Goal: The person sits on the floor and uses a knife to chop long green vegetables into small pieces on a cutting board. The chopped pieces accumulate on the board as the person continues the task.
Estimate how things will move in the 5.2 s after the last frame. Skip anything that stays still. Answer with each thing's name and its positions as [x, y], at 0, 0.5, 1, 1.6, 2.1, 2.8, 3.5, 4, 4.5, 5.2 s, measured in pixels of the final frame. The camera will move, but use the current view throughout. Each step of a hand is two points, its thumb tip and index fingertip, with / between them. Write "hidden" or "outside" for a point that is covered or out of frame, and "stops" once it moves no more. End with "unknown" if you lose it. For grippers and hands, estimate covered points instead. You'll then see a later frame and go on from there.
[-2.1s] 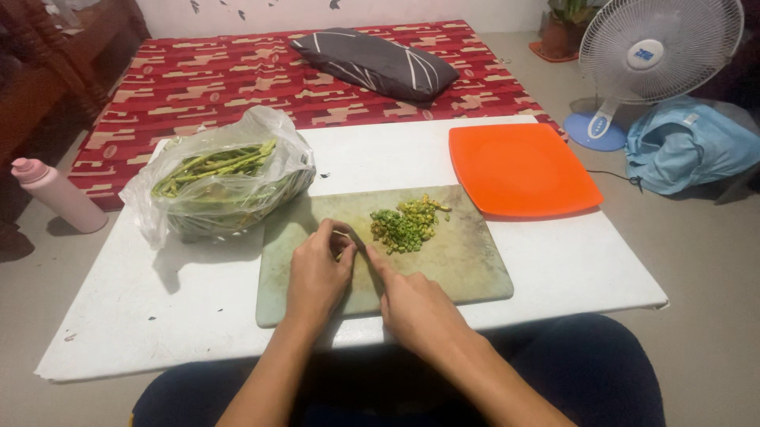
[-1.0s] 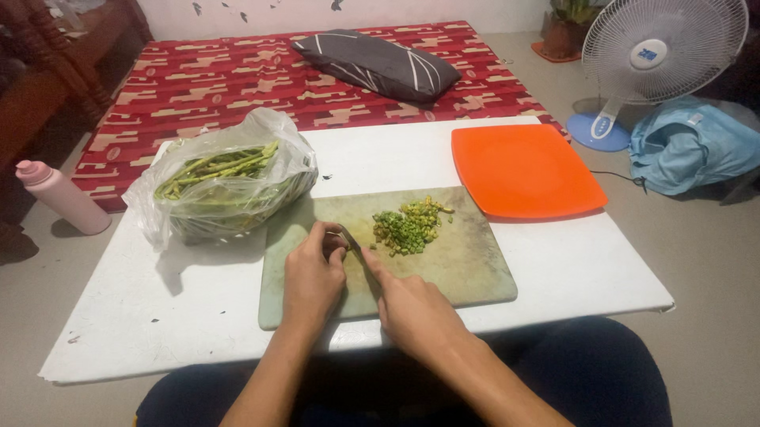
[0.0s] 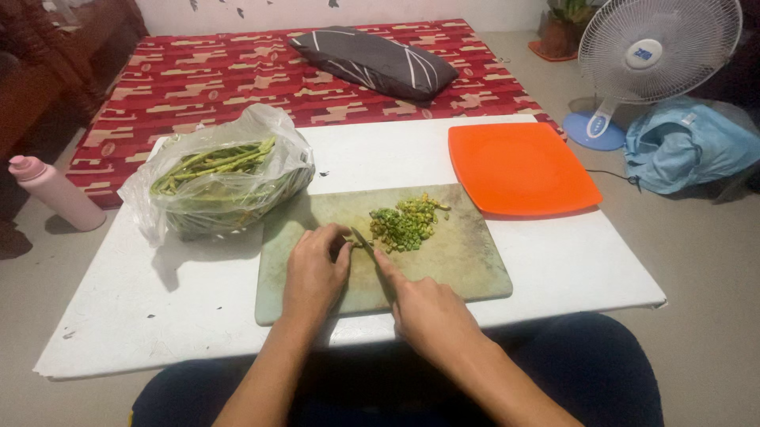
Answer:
kitchen knife with yellow handle: [374, 257] [376, 251] [368, 255] [369, 263] [361, 253] [378, 256] [362, 260] [384, 240] [380, 245] [326, 200]
left hand: [350, 245]/[349, 239] [352, 249]/[348, 247] [351, 246]/[347, 245] [346, 243]/[342, 242] [347, 248]/[345, 244] [338, 249]/[344, 241] [340, 252]/[338, 251] [361, 241]/[365, 234] [291, 195]/[294, 184] [234, 162]/[234, 152]
right hand: [401, 304]/[383, 248] [403, 296]/[383, 241] [393, 301]/[377, 248] [399, 311]/[379, 255] [390, 294]/[369, 239] [402, 297]/[381, 242] [390, 305]/[370, 252] [413, 286]/[393, 234] [408, 287]/[388, 234] [343, 231]/[328, 182]

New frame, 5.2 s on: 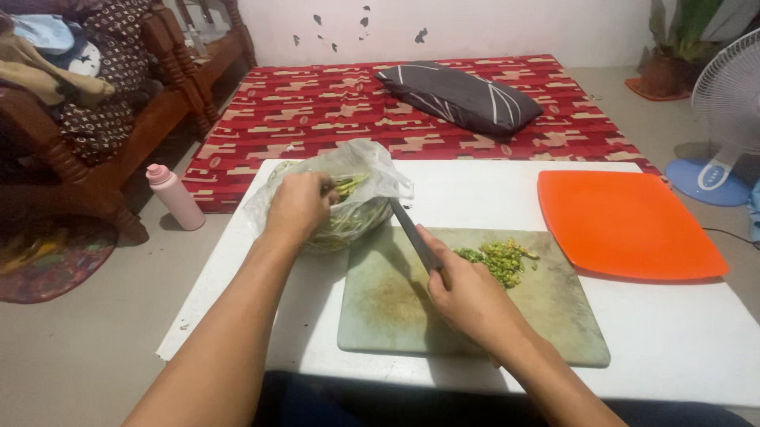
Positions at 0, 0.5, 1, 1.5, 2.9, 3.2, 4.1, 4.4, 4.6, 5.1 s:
kitchen knife with yellow handle: [419, 243] [467, 195] [513, 251] [435, 299] [445, 258] [427, 271] [457, 290] [473, 302] [459, 302] [446, 303]
long green string bean: hidden [382, 102] [393, 305] [378, 338] [293, 272] [306, 335] [285, 371] [284, 343] [287, 349] [289, 347]
left hand: [334, 196]/[334, 186] [375, 106]/[379, 103] [390, 319]/[382, 299] [374, 352]/[367, 340] [218, 276]/[205, 284] [278, 333]/[286, 299] [427, 288]/[406, 270] [399, 297]/[409, 286] [422, 300]/[419, 297] [434, 299]/[425, 295]
right hand: [434, 276]/[422, 224] [462, 215]/[480, 159] [505, 262]/[497, 255] [421, 347]/[434, 293] [433, 307]/[443, 252] [419, 312]/[427, 266] [472, 309]/[466, 298] [486, 323]/[484, 304] [478, 328]/[467, 292] [468, 348]/[455, 296]

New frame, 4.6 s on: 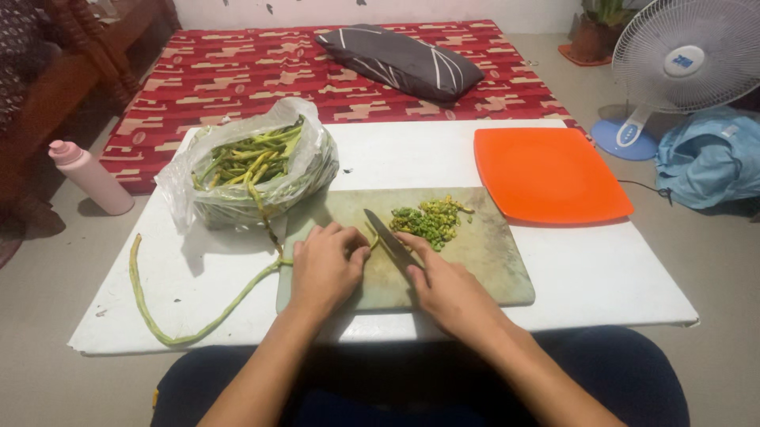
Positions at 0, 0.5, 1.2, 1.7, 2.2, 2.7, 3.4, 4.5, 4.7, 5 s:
kitchen knife with yellow handle: [398, 250] [386, 252] [395, 252] [383, 251] [380, 247] [403, 250] [394, 258] [391, 247] [384, 248] [392, 261]
right hand: [415, 272]/[406, 240] [407, 292]/[394, 245] [422, 291]/[403, 244] [410, 285]/[391, 245] [411, 289]/[389, 238] [429, 281]/[410, 238] [423, 301]/[403, 250] [419, 281]/[396, 237] [409, 288]/[390, 240] [430, 313]/[407, 251]

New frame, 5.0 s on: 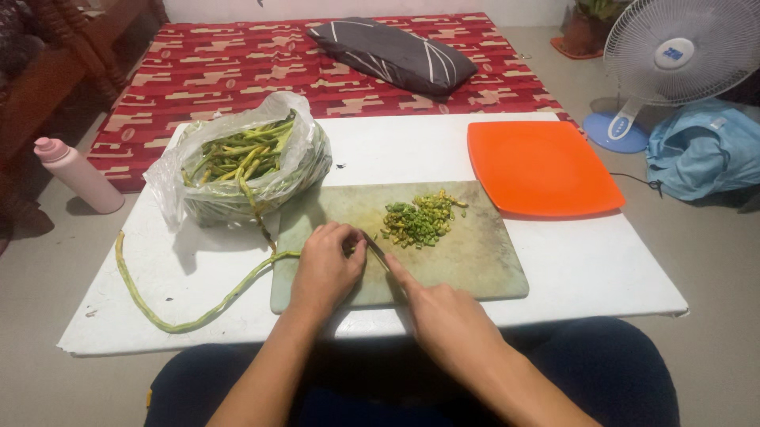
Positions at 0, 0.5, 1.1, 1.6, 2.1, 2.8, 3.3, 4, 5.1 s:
kitchen knife with yellow handle: [382, 257] [379, 243] [378, 244] [377, 249] [395, 247] [379, 248] [387, 250] [380, 253] [370, 249]
right hand: [421, 308]/[397, 246] [418, 286]/[389, 234] [407, 283]/[385, 237] [408, 297]/[391, 246] [423, 287]/[402, 240] [411, 296]/[391, 241] [417, 294]/[395, 243] [406, 300]/[391, 248] [397, 281]/[375, 238]

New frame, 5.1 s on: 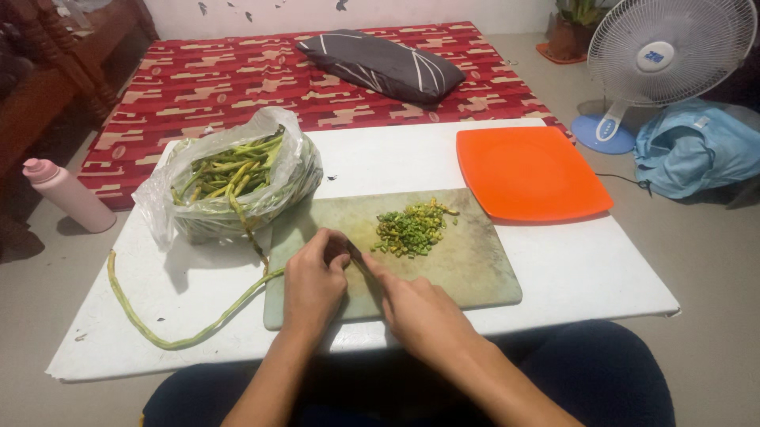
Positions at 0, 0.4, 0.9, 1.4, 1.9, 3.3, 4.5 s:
kitchen knife with yellow handle: [362, 263] [363, 269] [376, 262] [370, 259] [363, 254] [377, 269] [383, 256]
left hand: [344, 256]/[341, 244] [345, 255]/[339, 242] [348, 257]/[338, 258] [356, 254]/[353, 253] stops
right hand: [390, 294]/[367, 252] [404, 317]/[374, 261] [408, 309]/[385, 253] [395, 299]/[376, 252] [389, 290]/[371, 247] [407, 319]/[387, 264] [412, 296]/[391, 246]

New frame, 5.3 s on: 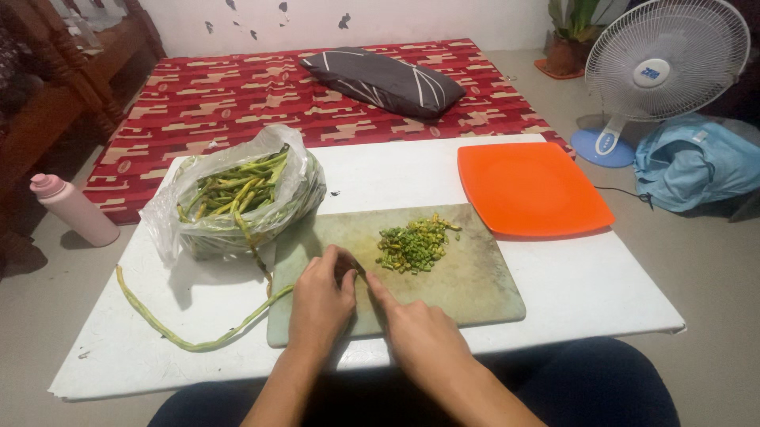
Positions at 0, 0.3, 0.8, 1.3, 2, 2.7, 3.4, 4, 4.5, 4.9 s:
kitchen knife with yellow handle: [365, 279] [361, 275] [382, 273] [377, 283] [368, 276] [370, 274] [360, 269] [389, 276] [377, 277] [371, 272]
long green string bean: [214, 344] [215, 345] [216, 340] [218, 342] [223, 342] [224, 343] [225, 342] [227, 340] [237, 337] [243, 337]
right hand: [399, 324]/[374, 270] [401, 320]/[370, 269] [414, 318]/[394, 262] [405, 330]/[389, 278] [407, 318]/[378, 264] [401, 316]/[379, 265] [393, 307]/[366, 260] [420, 319]/[398, 268] [402, 321]/[385, 268] [402, 312]/[378, 264]

